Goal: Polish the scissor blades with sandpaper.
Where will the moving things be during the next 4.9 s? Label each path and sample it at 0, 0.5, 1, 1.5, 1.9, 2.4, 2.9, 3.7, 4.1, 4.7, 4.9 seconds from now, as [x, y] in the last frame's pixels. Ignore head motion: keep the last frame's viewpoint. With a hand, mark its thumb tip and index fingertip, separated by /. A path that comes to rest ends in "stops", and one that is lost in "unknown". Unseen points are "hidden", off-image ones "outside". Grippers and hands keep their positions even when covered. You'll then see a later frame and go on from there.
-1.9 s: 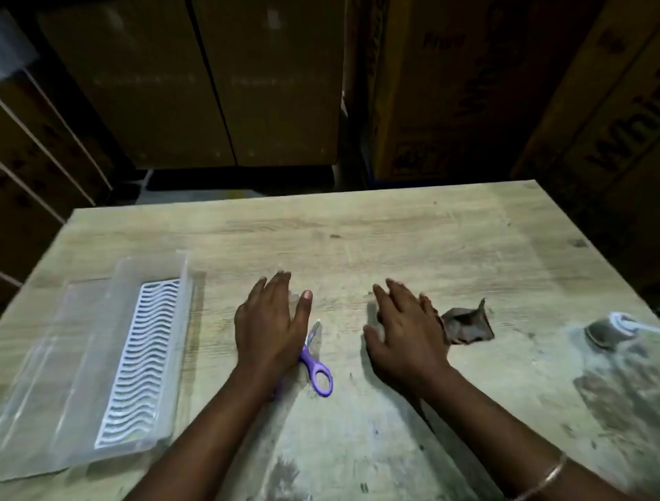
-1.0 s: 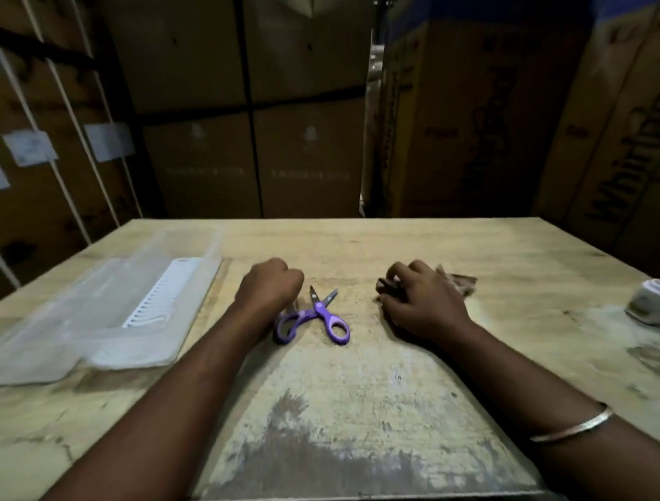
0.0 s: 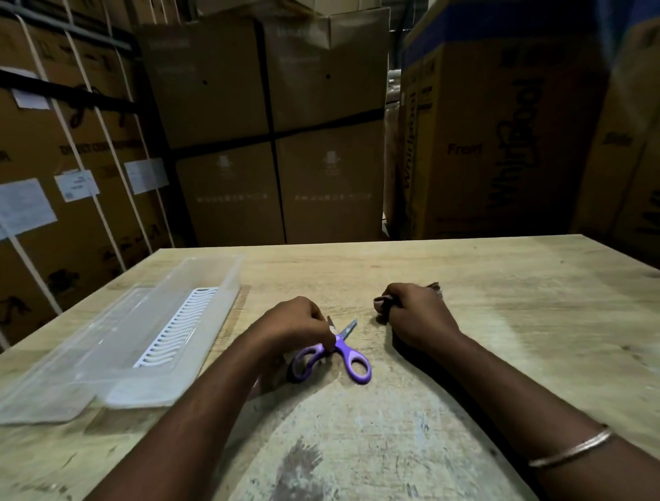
purple-handled scissors: [337, 346] [338, 340] [347, 333] [364, 345] [368, 350] [372, 356] [373, 358] stops
crumpled brown sandpaper: [390, 303] [392, 303] [400, 299] [403, 289] [398, 298] [384, 323] [385, 332] [397, 315] [381, 332] [383, 329] [384, 324]
left hand: [331, 345]/[330, 344] [334, 342]/[327, 350] [337, 334]/[346, 337] [367, 328]/[372, 339] [369, 328]/[370, 343] [379, 339]/[377, 346] [378, 339]/[377, 353] [379, 347]/[380, 353] stops
right hand: [389, 304]/[383, 309] [388, 304]/[382, 308] [397, 300]/[392, 297] [397, 285]/[395, 277] [395, 301]/[389, 299] [381, 322]/[375, 314] [380, 329]/[372, 324] [395, 312]/[392, 306] [381, 330]/[379, 330] [386, 326]/[373, 322] [379, 323]/[373, 319]

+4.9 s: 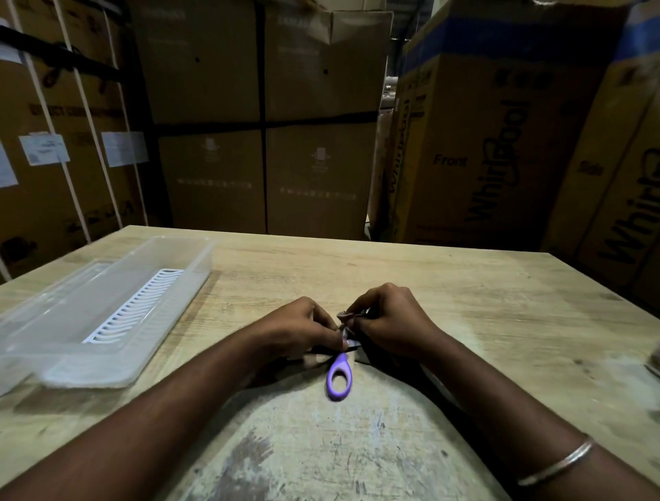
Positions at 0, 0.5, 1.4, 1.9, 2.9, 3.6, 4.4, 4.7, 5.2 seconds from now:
right hand: [349, 320]/[342, 315] [346, 328]/[341, 323] [355, 312]/[350, 308] [348, 325]/[340, 318] [371, 332]/[352, 326] [367, 328]/[350, 324] [365, 330]/[343, 323] [364, 327]/[342, 319] [368, 324]/[348, 317]

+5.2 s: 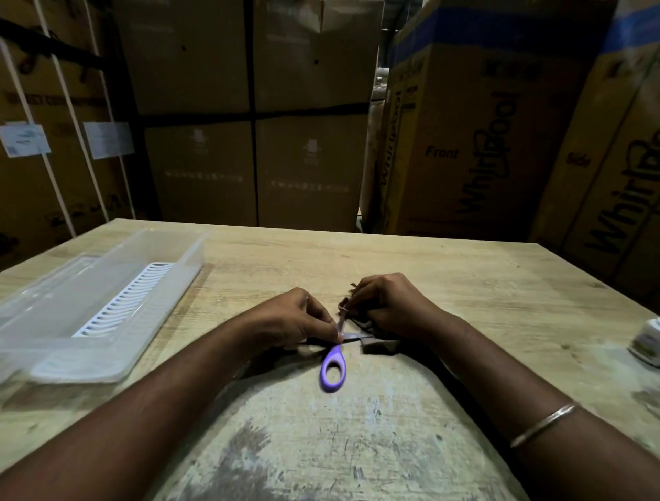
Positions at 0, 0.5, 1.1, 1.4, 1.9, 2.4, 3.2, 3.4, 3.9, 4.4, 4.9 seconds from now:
purple-handled scissors: [336, 348] [327, 353] [324, 357] [324, 356] [323, 357] [322, 355] [334, 331] stops
crumpled brown sandpaper: [356, 311] [363, 308] [335, 324] [339, 326] [341, 323] [348, 326] [392, 281] [368, 300] [346, 316] stops
left hand: [344, 335]/[339, 339] [332, 345]/[333, 345] [330, 346]/[331, 348] [334, 347]/[333, 347] [334, 346]/[333, 347] [332, 347]/[333, 348] [344, 324]/[339, 330] [340, 309]/[330, 316] [339, 309]/[329, 321] stops
right hand: [362, 315]/[343, 308] [376, 310]/[357, 298] [340, 330]/[331, 318] [337, 324]/[336, 321] [348, 316]/[344, 317] [343, 323]/[340, 320] [389, 275]/[387, 269] [372, 293]/[370, 287] [345, 323]/[336, 321] stops

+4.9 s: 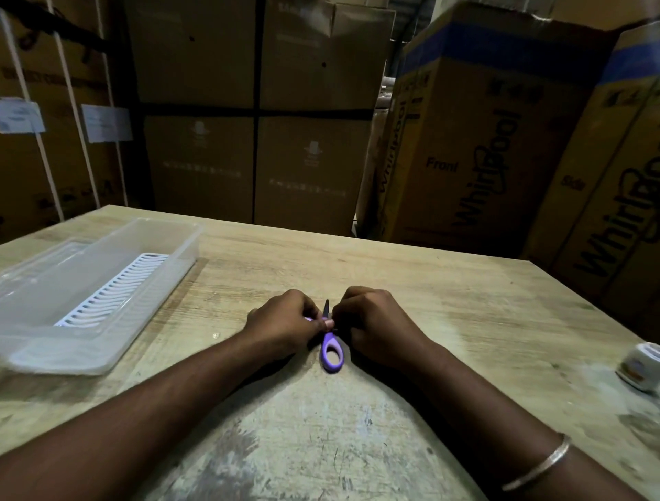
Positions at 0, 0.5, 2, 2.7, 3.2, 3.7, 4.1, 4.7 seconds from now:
purple-handled scissors: [329, 335] [329, 336] [321, 348] [321, 348] [322, 334] [324, 326] [322, 332] [319, 336]
crumpled brown sandpaper: [340, 323] [340, 324] [341, 327] [340, 334] [399, 301] [376, 315] [349, 320] [362, 322]
left hand: [335, 318]/[320, 328] [336, 319]/[322, 330] [330, 336]/[328, 342] [333, 338]/[328, 343] [334, 326]/[332, 322] [336, 318]/[329, 313] [335, 321]/[330, 316] [328, 324]/[324, 327]
right hand: [339, 327]/[333, 328] [339, 328]/[331, 326] [348, 333]/[335, 327] [352, 345]/[330, 339] [400, 287]/[383, 276] [372, 300]/[366, 296] [342, 318]/[338, 312] [350, 322]/[351, 320]

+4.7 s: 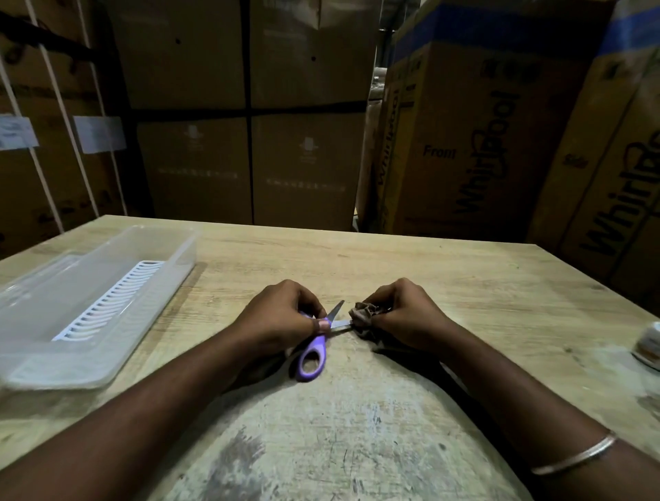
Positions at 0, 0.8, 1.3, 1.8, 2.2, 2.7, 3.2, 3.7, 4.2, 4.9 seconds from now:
purple-handled scissors: [322, 334] [322, 336] [322, 335] [321, 336] [318, 344] [313, 346] [320, 306] [319, 280] [325, 278] [329, 276]
crumpled brown sandpaper: [365, 317] [354, 323] [346, 318] [365, 315] [340, 308] [343, 316] [365, 287] [356, 270] [356, 269] [354, 258]
left hand: [330, 321]/[327, 325] [326, 322]/[322, 331] [328, 323]/[325, 329] [327, 323]/[324, 329] [329, 322]/[322, 323] [330, 324]/[326, 329] [320, 293]/[324, 313] [306, 284]/[311, 299] [322, 282]/[324, 296] [331, 281]/[335, 299]
right hand: [353, 318]/[354, 315] [350, 325]/[340, 320] [344, 317]/[341, 309] [370, 313]/[360, 307] [341, 311]/[327, 293] [337, 312]/[327, 302] [365, 280]/[360, 271] [354, 263]/[355, 254] [356, 270]/[357, 251] [355, 279]/[352, 256]

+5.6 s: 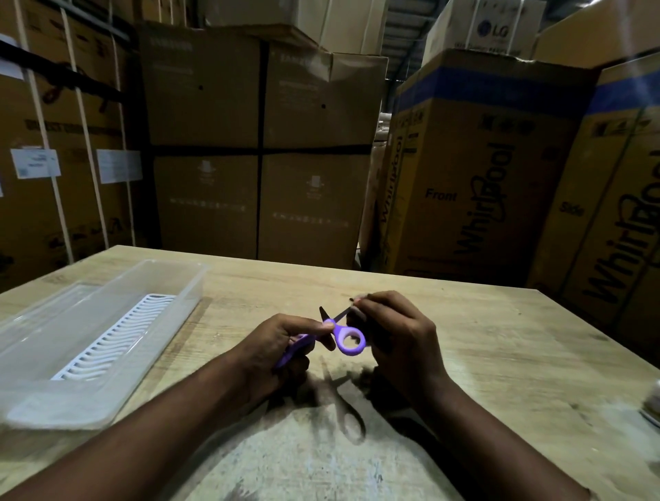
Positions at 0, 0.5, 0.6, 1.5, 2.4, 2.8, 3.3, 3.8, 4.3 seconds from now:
purple-handled scissors: [333, 327] [332, 331] [332, 329] [328, 342] [317, 338] [336, 350] [329, 356] [318, 352] [317, 359]
crumpled brown sandpaper: [360, 314] [350, 315] [346, 315] [352, 337] [354, 339] [370, 347] [363, 358] [363, 356] [344, 357]
left hand: [334, 331]/[330, 350] [332, 331]/[331, 355] [331, 330]/[328, 356] [332, 345]/[318, 364] [296, 341]/[324, 367] [334, 339]/[337, 338] [327, 322]/[329, 351] [309, 324]/[316, 345] [311, 335]/[317, 361]
right hand: [359, 312]/[357, 304] [348, 332]/[342, 319] [349, 329]/[344, 316] [350, 334]/[344, 328] [347, 339]/[342, 323] [360, 339]/[360, 349] [354, 338]/[351, 349] [361, 333]/[355, 328] [347, 357]/[335, 347]

